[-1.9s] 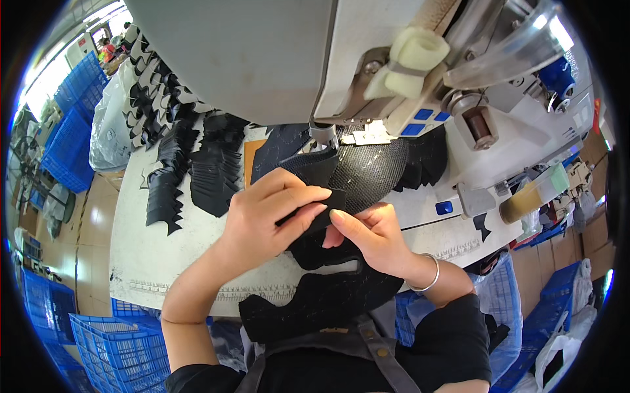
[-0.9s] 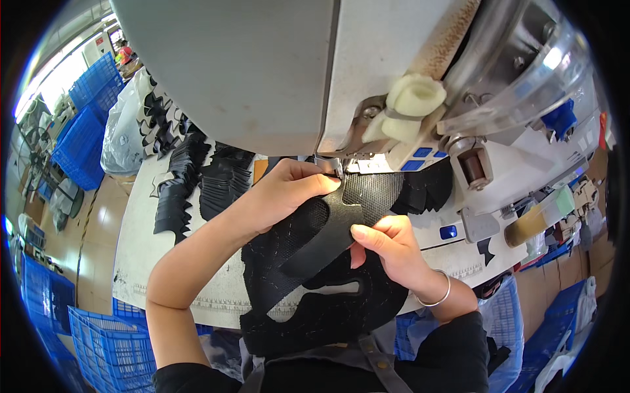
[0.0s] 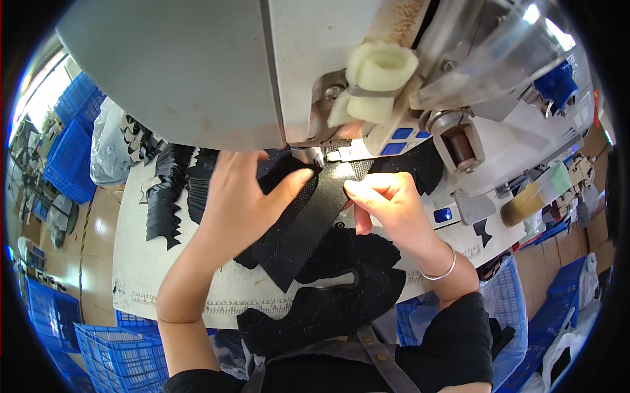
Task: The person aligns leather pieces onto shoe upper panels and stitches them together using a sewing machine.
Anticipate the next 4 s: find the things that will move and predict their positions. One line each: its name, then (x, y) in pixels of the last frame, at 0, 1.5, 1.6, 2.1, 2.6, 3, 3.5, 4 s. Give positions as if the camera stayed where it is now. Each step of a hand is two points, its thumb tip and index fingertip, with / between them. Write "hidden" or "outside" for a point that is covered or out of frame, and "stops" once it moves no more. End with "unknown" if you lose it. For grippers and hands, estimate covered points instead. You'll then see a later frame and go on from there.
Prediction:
black mesh shoe upper panel: (340, 182) (343, 177) (353, 168) (281, 165) (399, 172) (395, 163) (406, 173) (406, 173)
long black leather strip: (307, 224) (310, 171) (308, 170) hidden hidden hidden hidden hidden
black mesh shoe upper panel: (374, 280) (374, 280) (374, 280) (374, 280) (374, 280) (374, 280) (366, 269) (371, 268)
left hand: (299, 172)/(282, 161) (285, 176)/(295, 176) (282, 175)/(290, 169) (294, 193)/(308, 177) (262, 150)/(272, 144) (258, 158)/(267, 153) (176, 162)/(176, 153) (166, 242)/(158, 233)
right hand: (347, 186)/(348, 212) (353, 203)/(342, 191) (351, 195)/(340, 186) (380, 173)/(384, 162) (374, 113)/(374, 98) (400, 178)/(400, 155) (366, 272)/(360, 230) (368, 250)/(370, 228)

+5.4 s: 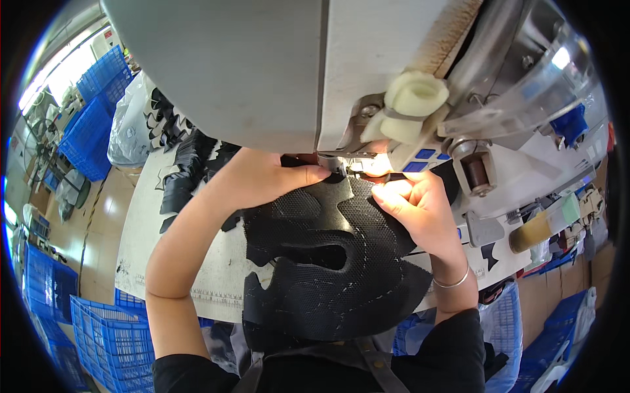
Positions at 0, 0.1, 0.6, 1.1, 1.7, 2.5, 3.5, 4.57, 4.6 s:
black mesh shoe upper panel: (369, 246) (371, 246) (360, 241) (357, 244) (336, 237) (332, 232) (347, 203) (389, 210) (391, 210)
jagged black leather piece: (330, 196) (333, 196) (326, 196) (326, 192) (332, 196) (328, 194) (311, 173) hidden hidden
left hand: (325, 176)/(321, 160) (325, 172)/(320, 153) (307, 188)/(318, 158) (305, 206)/(320, 196) (310, 216)/(324, 183) (306, 251)/(302, 188) (328, 237)/(323, 194) (314, 198)/(322, 181) (315, 197)/(322, 180)
right hand: (376, 189)/(372, 184) (376, 186)/(374, 195) (373, 190)/(370, 175) (368, 202)/(366, 184) (364, 217)/(365, 205) (394, 200)/(378, 191) (381, 199)/(369, 183) (327, 223)/(335, 203) (325, 223)/(334, 202)

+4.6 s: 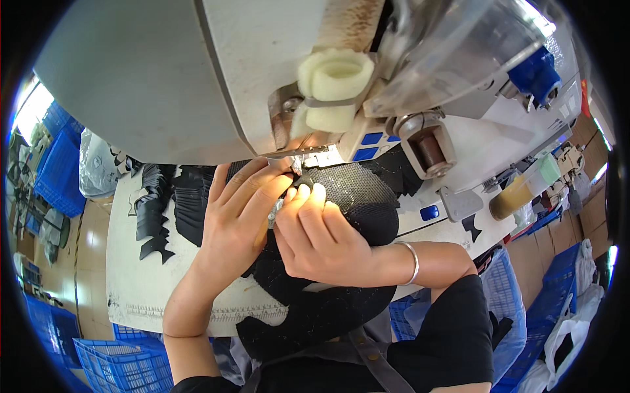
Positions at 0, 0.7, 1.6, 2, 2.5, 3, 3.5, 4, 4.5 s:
black mesh shoe upper panel: (354, 201) (314, 213) (307, 217) (300, 223) (284, 217) (321, 203) (336, 194) stops
long black leather strip: hidden hidden hidden (187, 213) (197, 228) (253, 238) (286, 231) (288, 216) (288, 226)
left hand: (278, 199)/(281, 181) (289, 203)/(308, 176) (273, 191)/(275, 176) (278, 218)/(279, 207) (189, 248)/(192, 217) (233, 228)/(239, 217) (282, 244)/(285, 223) (286, 235)/(296, 221) (289, 221)/(278, 188)
right hand: (293, 224)/(298, 201) (342, 240)/(330, 228) (326, 220)/(321, 208) (335, 226)/(331, 224) (327, 205)/(325, 200) (323, 273)/(311, 263) (310, 255)/(306, 246) (308, 255)/(308, 247) (319, 236)/(326, 261)

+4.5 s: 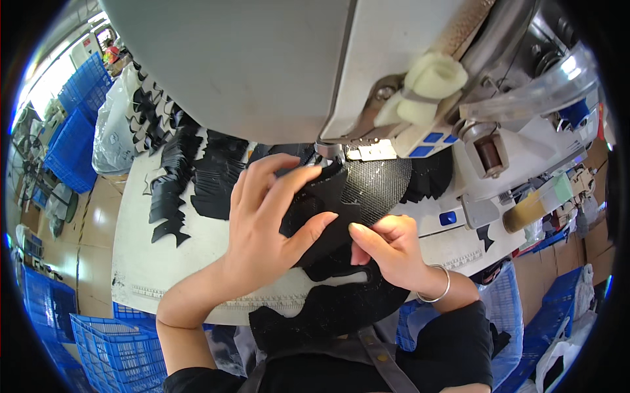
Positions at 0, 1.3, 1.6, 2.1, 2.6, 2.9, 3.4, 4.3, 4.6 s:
black mesh shoe upper panel: (372, 192) (357, 186) (341, 193) (341, 175) (354, 176) (355, 178) (362, 171) (402, 171) (402, 174)
long black leather strip: (327, 216) (328, 238) (334, 223) (324, 182) (318, 169) (313, 161) hidden hidden hidden
left hand: (322, 212)/(316, 177) (336, 189)/(336, 177) (337, 171)/(330, 168) (330, 224)/(344, 199) (324, 205)/(335, 192) (311, 188)/(323, 185) (305, 172)/(314, 174) (309, 180)/(320, 169) (282, 148)/(288, 139)
right hand: (351, 230)/(353, 255) (365, 205)/(368, 225) (369, 184)/(369, 210) (356, 195)/(350, 212) (388, 195)/(381, 179) (377, 201)/(372, 191) (363, 204)/(360, 193) (400, 141)/(402, 121) (388, 105)/(394, 89)

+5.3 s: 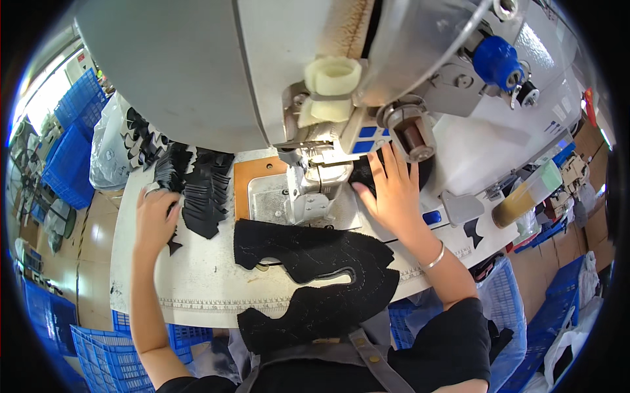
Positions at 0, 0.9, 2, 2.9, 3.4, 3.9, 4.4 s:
black mesh shoe upper panel: (379, 175) (400, 167) hidden hidden hidden hidden hidden
black mesh shoe upper panel: (372, 275) (360, 270) (337, 236) (326, 231) (315, 213) (289, 229) (309, 219)
jagged black leather piece: (171, 238) (171, 235) (293, 195) (287, 186) (280, 176) (270, 188) (293, 184)
left hand: (175, 212)/(174, 202) (164, 249)/(166, 236) (294, 178)/(295, 165) (280, 211)/(294, 196) (278, 203)/(286, 192) (286, 223)/(279, 172) (294, 243)/(272, 182)
right hand: (357, 189)/(369, 148) (356, 260)/(353, 219) (340, 186)/(337, 175) (337, 185)/(336, 182) (357, 209)/(355, 182) (360, 192)/(346, 182) (364, 179)/(343, 173)

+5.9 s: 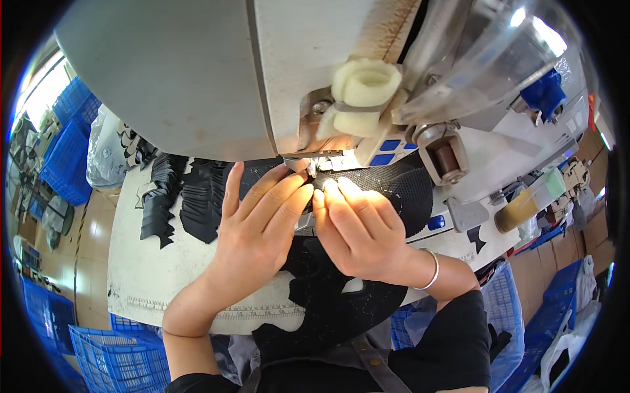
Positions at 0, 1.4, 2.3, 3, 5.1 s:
black mesh shoe upper panel: (364, 192) (332, 216) (308, 225) (298, 223) (347, 194)
long black leather strip: (200, 226) (200, 226) hidden (201, 219) (296, 212)
left hand: (286, 214)/(302, 191) (295, 203)/(316, 185) (285, 203)/(287, 204) (193, 238)/(196, 213) (297, 238)/(303, 223)
right hand: (328, 214)/(327, 200) (338, 240)/(342, 240) (343, 232)/(335, 220) (332, 220)/(327, 215) (312, 254)/(309, 262)

